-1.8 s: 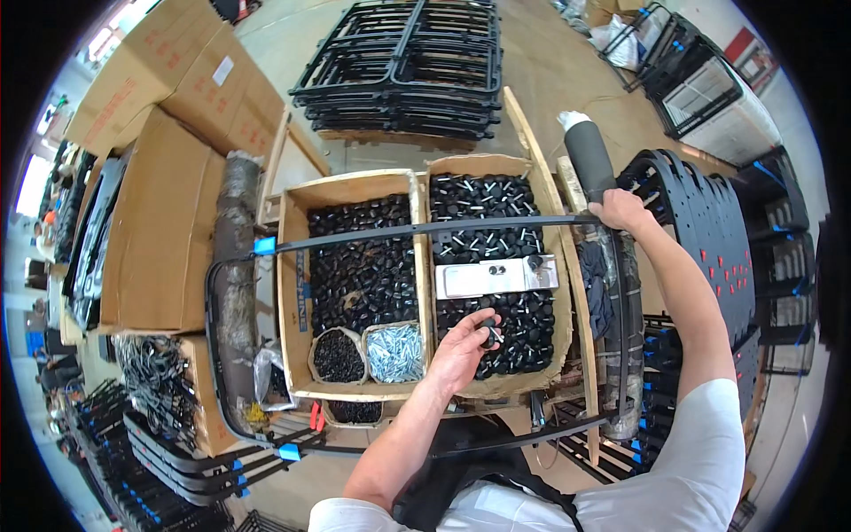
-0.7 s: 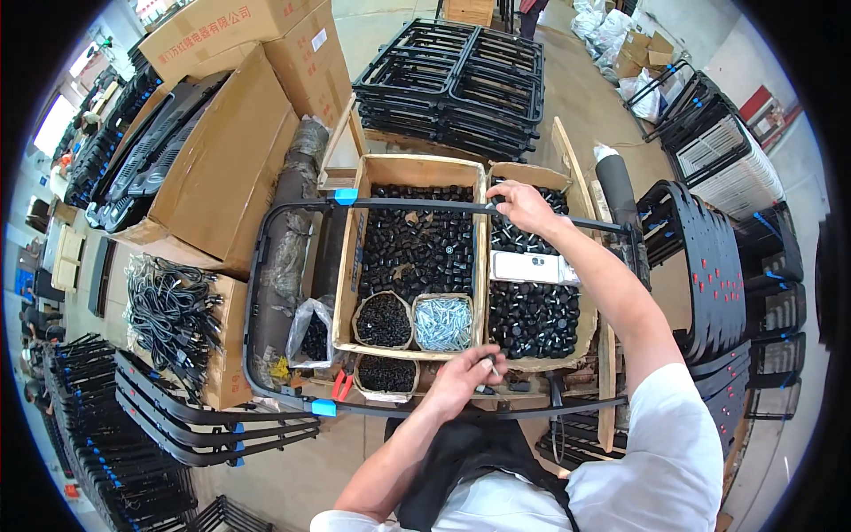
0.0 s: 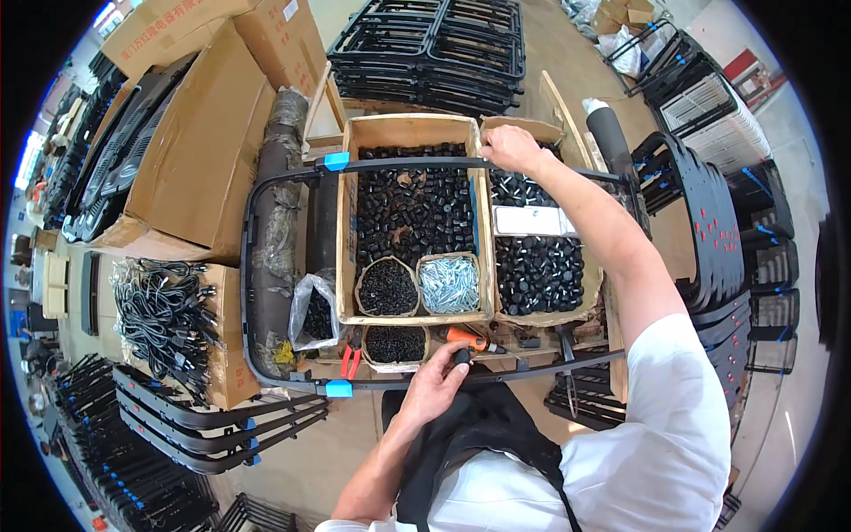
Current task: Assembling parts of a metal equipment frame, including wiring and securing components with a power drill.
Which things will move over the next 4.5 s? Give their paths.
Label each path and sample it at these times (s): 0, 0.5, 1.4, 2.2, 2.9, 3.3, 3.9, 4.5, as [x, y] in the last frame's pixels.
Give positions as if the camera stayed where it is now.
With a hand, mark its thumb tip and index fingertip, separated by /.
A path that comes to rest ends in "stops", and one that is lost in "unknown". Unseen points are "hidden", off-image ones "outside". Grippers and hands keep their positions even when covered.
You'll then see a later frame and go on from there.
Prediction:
black threaded foot knob: [461, 356] [476, 368] hidden hidden hidden hidden hidden hidden
left hand: [468, 366]/[467, 343] [479, 381]/[478, 358] [511, 395]/[516, 378] [519, 391]/[521, 373] [520, 384]/[519, 361] [514, 390]/[521, 376] [507, 391]/[514, 372] [332, 334]/[321, 310]
right hand: [483, 149]/[488, 147] [481, 151]/[495, 157] [477, 145]/[490, 143] [485, 151]/[501, 143] [515, 153]/[519, 151] [506, 154]/[506, 152] [491, 153]/[495, 148] [492, 190]/[509, 187]

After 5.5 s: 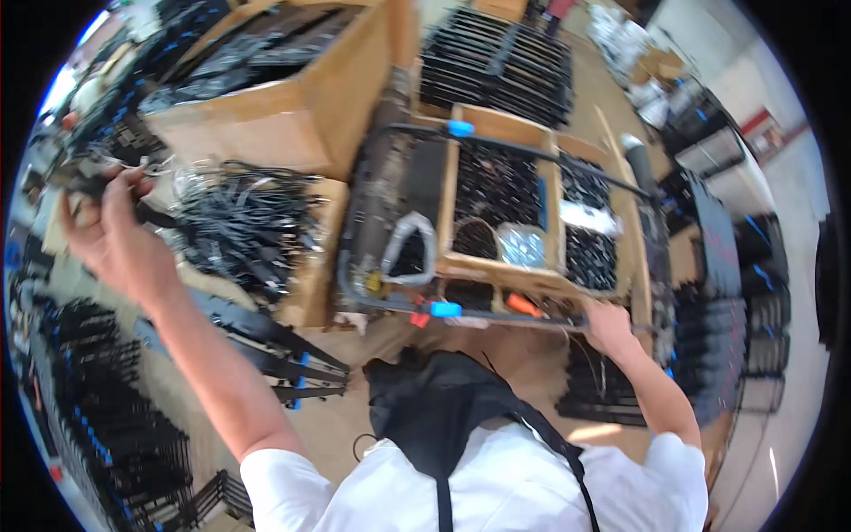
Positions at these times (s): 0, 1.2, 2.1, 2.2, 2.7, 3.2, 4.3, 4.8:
black power cord with white and green leads: [126, 199] [490, 292] [506, 311] [507, 310] [554, 365] [620, 389] [491, 371] [450, 380]
left hand: [115, 182]/[98, 179] [484, 308]/[475, 314] [499, 308]/[507, 329] [501, 312]/[508, 333] [521, 393]/[523, 411] [471, 364]/[467, 333] [439, 357]/[454, 343] [413, 346]/[424, 342]
right hand: [588, 318]/[587, 312] [588, 335]/[589, 330] [548, 217]/[537, 221] [553, 213]/[543, 218] [623, 172]/[616, 172] [679, 261]/[659, 299] [492, 387]/[497, 388] [457, 386]/[470, 386]

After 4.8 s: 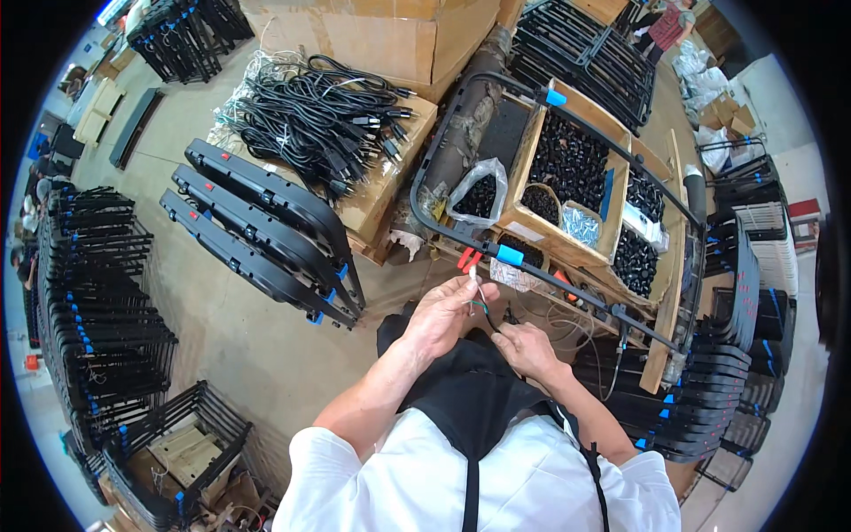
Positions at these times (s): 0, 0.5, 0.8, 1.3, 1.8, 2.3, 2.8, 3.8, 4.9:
black power cord with white and green leads: [493, 327] [456, 299] [450, 297] [440, 297] [435, 293] [440, 294] [438, 292] [438, 266] [448, 216]
left hand: [471, 280]/[481, 280] [435, 252]/[439, 252] [435, 250]/[442, 254] [434, 252]/[437, 259] [432, 253]/[434, 259] [432, 250]/[439, 258] [432, 250]/[437, 256] [438, 275]/[448, 280] [435, 254]/[440, 258]
right hand: [496, 336]/[506, 341] [459, 312]/[462, 318] [453, 310]/[457, 318] [443, 312]/[447, 321] [435, 314]/[435, 319] [436, 314]/[439, 323] [436, 311]/[437, 320] [447, 285]/[461, 294] [482, 165]/[471, 169]

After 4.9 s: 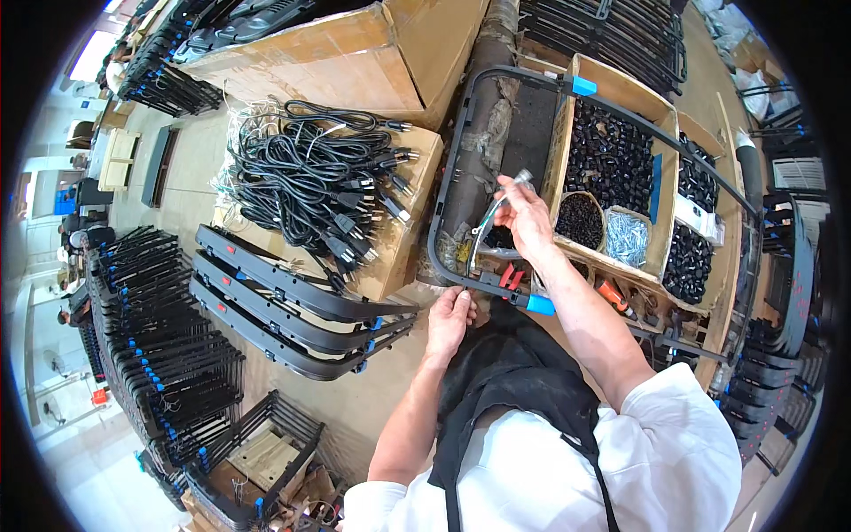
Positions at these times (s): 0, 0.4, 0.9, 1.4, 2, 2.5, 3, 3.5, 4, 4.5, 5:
black power cord with white and green leads: [476, 253] [467, 252] [468, 250] [472, 260] [478, 267] [477, 266] [478, 270] [476, 286] [465, 303] [461, 308] [454, 310]
small black cord strain-relief clip: hidden hidden hidden hidden [514, 215] [530, 217] [498, 329] [476, 302] [456, 308] [462, 306] [454, 310]
left hand: [467, 295]/[474, 296] [465, 292]/[470, 294] [471, 288]/[475, 291] [475, 286]/[480, 277] [481, 297]/[485, 299] [479, 294]/[484, 298] [477, 293]/[481, 298] [474, 290]/[476, 296] [464, 312]/[465, 310] stops
right hand: [506, 189]/[496, 193] [462, 218]/[470, 229] [457, 210]/[467, 221] [517, 222]/[519, 220] [516, 226]/[520, 219] [532, 221]/[535, 214] [504, 327]/[503, 317] [481, 295]/[475, 291] [464, 313]/[461, 300] [468, 315]/[465, 301] [459, 316]/[451, 309]

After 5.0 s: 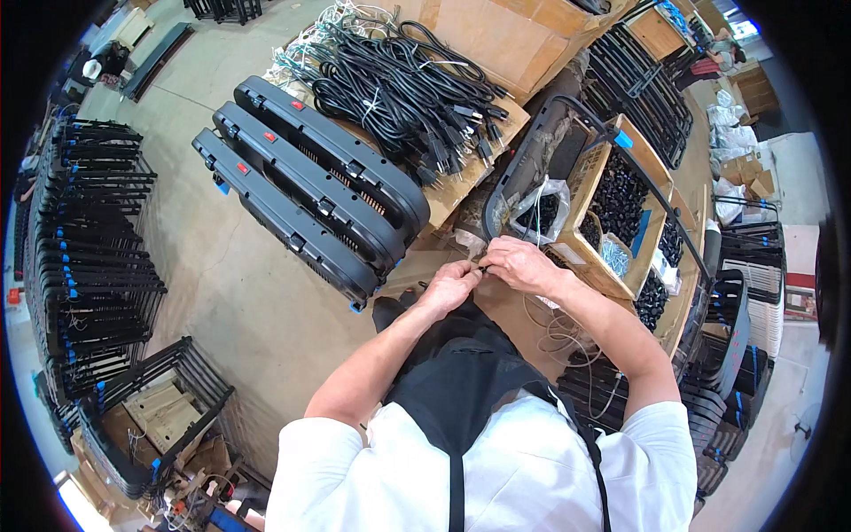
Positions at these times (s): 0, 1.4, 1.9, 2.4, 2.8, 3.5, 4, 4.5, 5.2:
black power cord with white and green leads: [480, 269] [506, 266] [510, 270] [508, 271] [511, 269] [515, 268] [506, 268] [559, 221] [559, 221]
small black cord strain-relief clip: [480, 269] [478, 281] [478, 278] [480, 274] [485, 274] [501, 253] [499, 256] hidden hidden
red-handled pliers: hidden [494, 307] [485, 314] [486, 308] [490, 315] [492, 289] [488, 283] [486, 291] [518, 302]
left hand: [478, 273]/[480, 276] [476, 283]/[478, 289] [478, 283]/[479, 290] [475, 277]/[476, 285] [484, 266]/[480, 276] [513, 230]/[495, 220] [521, 226]/[503, 222] [520, 226]/[501, 222] [546, 255]/[533, 251]
right hand: [492, 273]/[486, 264] [489, 295]/[485, 306] [481, 330]/[497, 309] [483, 335]/[504, 298] [480, 340]/[509, 293] [479, 312]/[503, 273] [463, 300]/[501, 272] [471, 309]/[493, 281] [515, 295]/[510, 299]

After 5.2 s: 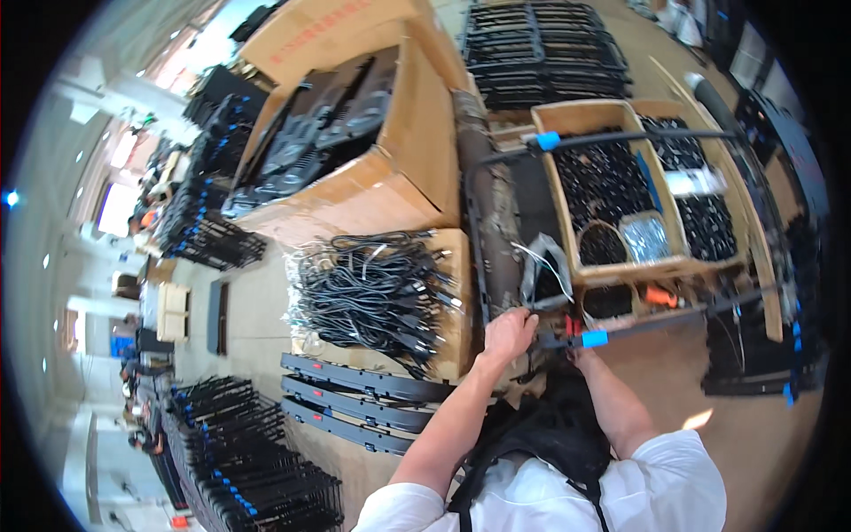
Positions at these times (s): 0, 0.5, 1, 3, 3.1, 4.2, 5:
red-handled pliers: [573, 332] [538, 330] [538, 330] [538, 330] [538, 330] [538, 330] hidden
black vented plastic cover: [356, 120] [315, 132] [289, 142] [439, 246] stops
orange electric screwdriver: [661, 297] [661, 297] [661, 297] [661, 297] [661, 297] [670, 287] [716, 270]
left hand: [532, 314]/[524, 318] [286, 159]/[301, 170] [230, 173]/[239, 181] [560, 314]/[571, 314] [561, 315]/[570, 315] [582, 290]/[583, 303] [586, 276]/[592, 285]
right hand: [568, 327]/[568, 334] [559, 364]/[559, 364] [586, 314]/[574, 309] [631, 353]/[624, 358] [627, 348]/[620, 353] [646, 308]/[644, 301] [668, 317]/[676, 284]

